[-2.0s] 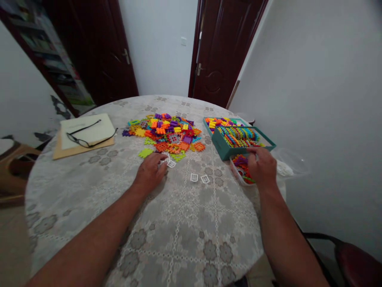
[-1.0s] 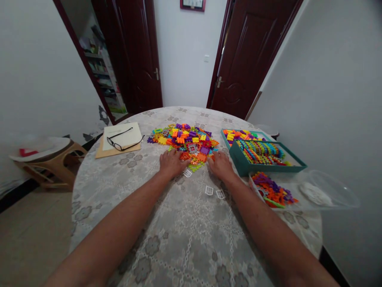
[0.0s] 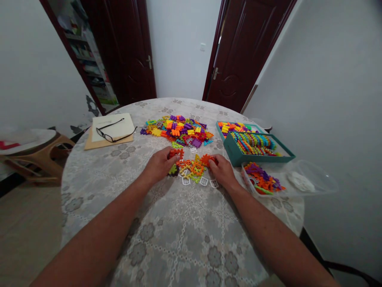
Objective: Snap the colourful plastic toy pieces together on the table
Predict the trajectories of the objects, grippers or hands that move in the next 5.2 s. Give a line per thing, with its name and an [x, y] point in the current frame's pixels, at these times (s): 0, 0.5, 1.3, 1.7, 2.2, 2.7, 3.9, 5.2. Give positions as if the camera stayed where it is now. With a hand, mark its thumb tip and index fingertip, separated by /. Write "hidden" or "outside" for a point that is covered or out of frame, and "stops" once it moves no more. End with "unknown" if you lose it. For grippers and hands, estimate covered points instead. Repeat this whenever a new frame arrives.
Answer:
stack of orange toy pieces: [194, 166] [188, 168] [191, 177] [189, 177] [189, 176] [189, 178] stops
left hand: [179, 156]/[177, 158] [181, 173]/[180, 175] [186, 182]/[191, 173] [187, 182]/[186, 181] [189, 181]/[188, 180] [191, 185]/[194, 176] [188, 185]/[193, 174] [188, 188]/[194, 170]
right hand: [211, 160]/[209, 160] [201, 169]/[201, 169] [195, 181]/[192, 178] [206, 168]/[203, 163] [212, 164]/[209, 159] [196, 180]/[188, 176] [202, 170]/[198, 167] [205, 180]/[200, 180]

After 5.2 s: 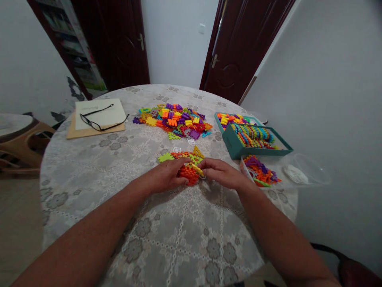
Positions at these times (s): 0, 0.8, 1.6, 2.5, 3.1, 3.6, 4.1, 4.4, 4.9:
stack of orange toy pieces: [189, 173] [189, 171] [264, 130] [252, 141] stops
stack of green, yellow and purple toy pieces: hidden hidden [177, 158] [177, 158] [177, 160] [179, 160] [184, 163] [167, 148] [171, 150]
left hand: [186, 182]/[192, 163] [186, 179]/[194, 163] [174, 152]/[173, 148] [168, 158]/[169, 151] [178, 162]/[180, 159] [177, 159]/[182, 157] [182, 164]/[184, 162] [168, 151]/[166, 149] [167, 153]/[167, 151]
right hand: [205, 173]/[200, 173] [195, 180]/[187, 174] [262, 135]/[265, 130] [234, 150]/[231, 148] [188, 166]/[188, 162] [200, 155]/[197, 158] [192, 163]/[187, 163] [182, 179]/[176, 169] [179, 184]/[177, 183]

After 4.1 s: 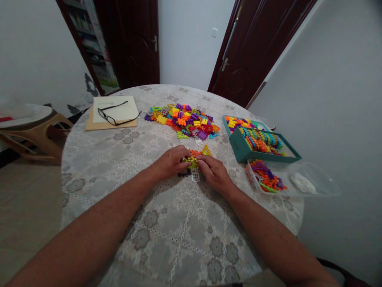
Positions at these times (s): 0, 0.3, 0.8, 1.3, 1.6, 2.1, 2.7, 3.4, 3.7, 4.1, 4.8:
stack of green, yellow and purple toy pieces: [191, 161] [176, 146] [179, 148] [187, 154] [194, 164] [194, 166] [194, 167] [194, 166] [193, 168] [193, 167] [190, 165]
left hand: [190, 162]/[192, 160] [177, 148]/[176, 146] [176, 151]/[176, 148] [181, 157]/[185, 154] [189, 167]/[199, 156] [188, 167]/[195, 164] [189, 169]/[194, 165] [188, 169]/[198, 154] [188, 170]/[197, 161] [189, 170]/[196, 165] [184, 168]/[187, 165]
right hand: [200, 161]/[195, 161] [189, 176]/[184, 167] [186, 181]/[184, 180] [213, 156]/[210, 158] [201, 164]/[198, 166] [201, 162]/[198, 160] [203, 166]/[203, 166] [201, 163]/[197, 159] [198, 165]/[192, 159] [200, 167]/[195, 161] [205, 158]/[205, 158]

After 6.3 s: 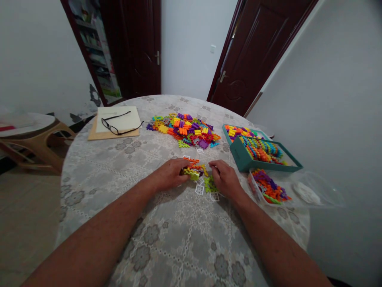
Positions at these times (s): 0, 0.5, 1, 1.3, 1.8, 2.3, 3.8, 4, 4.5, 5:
stack of green, yellow and purple toy pieces: [192, 172] [196, 170] [209, 166] [276, 143] [272, 153] [270, 152] [273, 156] stops
left hand: [188, 176]/[194, 172] [193, 175]/[199, 170] [195, 173]/[200, 152] [192, 168]/[195, 152] [189, 167]/[193, 152] [188, 167]/[192, 156] [189, 169]/[191, 166] [186, 167]/[189, 162] [187, 167]/[190, 162] [189, 168]/[191, 166]
right hand: [213, 170]/[207, 165] [197, 177]/[194, 168] [210, 172]/[208, 168] [274, 145]/[273, 143] [269, 155]/[269, 152] [271, 159]/[270, 155] [214, 180]/[212, 172] [215, 179]/[215, 175] [214, 178]/[214, 178] [211, 188]/[211, 183]

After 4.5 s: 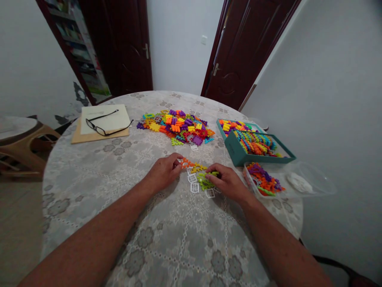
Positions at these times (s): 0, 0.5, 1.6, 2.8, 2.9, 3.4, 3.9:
lime green triangle pieces: [206, 180] [207, 180] [208, 173] [257, 172] stops
yellow triangle piece: [197, 168] [197, 168] [197, 168] [197, 168] [197, 168] [197, 171] [206, 173]
left hand: [180, 166]/[183, 161] [182, 167]/[184, 165] [184, 168]/[186, 166] [178, 169]/[183, 165] [179, 170]/[184, 166] [191, 185]/[194, 176] [189, 181]/[193, 175]
right hand: [208, 175]/[207, 175] [206, 185]/[206, 181] [207, 180]/[208, 176] [267, 170]/[265, 165] [263, 166]/[261, 159] [201, 175]/[195, 168] [208, 176]/[205, 171]

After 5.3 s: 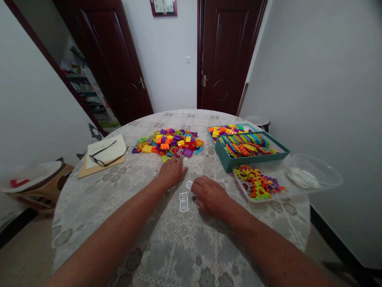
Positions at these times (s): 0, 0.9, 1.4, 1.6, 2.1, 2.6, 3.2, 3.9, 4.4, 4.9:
white window piece: [200, 203] [200, 203] [200, 203] [200, 203] [201, 202] [201, 202] [201, 196] [199, 190] [194, 193] [191, 191]
white window piece: hidden hidden hidden hidden [210, 197] [204, 198] [203, 196] [200, 190] [196, 192] [193, 191]
white window piece: [189, 185] [189, 185] [189, 185] [189, 185] [189, 185] [189, 185] [189, 185] [193, 192] [189, 193] [188, 191]
white window piece: [185, 159] [188, 174] [189, 179] [185, 190] [179, 190] [168, 189] [167, 191] [166, 192] [173, 193] hidden
left hand: [186, 167]/[183, 161] [187, 170]/[186, 162] [187, 182]/[187, 175] [181, 199]/[183, 189] [177, 208]/[176, 190] [169, 196]/[170, 192] [170, 194]/[172, 187] [169, 194]/[170, 190] [176, 193]/[178, 192] [182, 201]/[183, 194]
right hand: [199, 197]/[195, 196] [201, 189]/[199, 190] [200, 196]/[200, 193] [203, 203]/[201, 195] [214, 201]/[214, 198] [205, 204]/[205, 203] [203, 201]/[199, 196] [199, 196]/[196, 189] [193, 198]/[186, 185] [190, 194]/[192, 193]

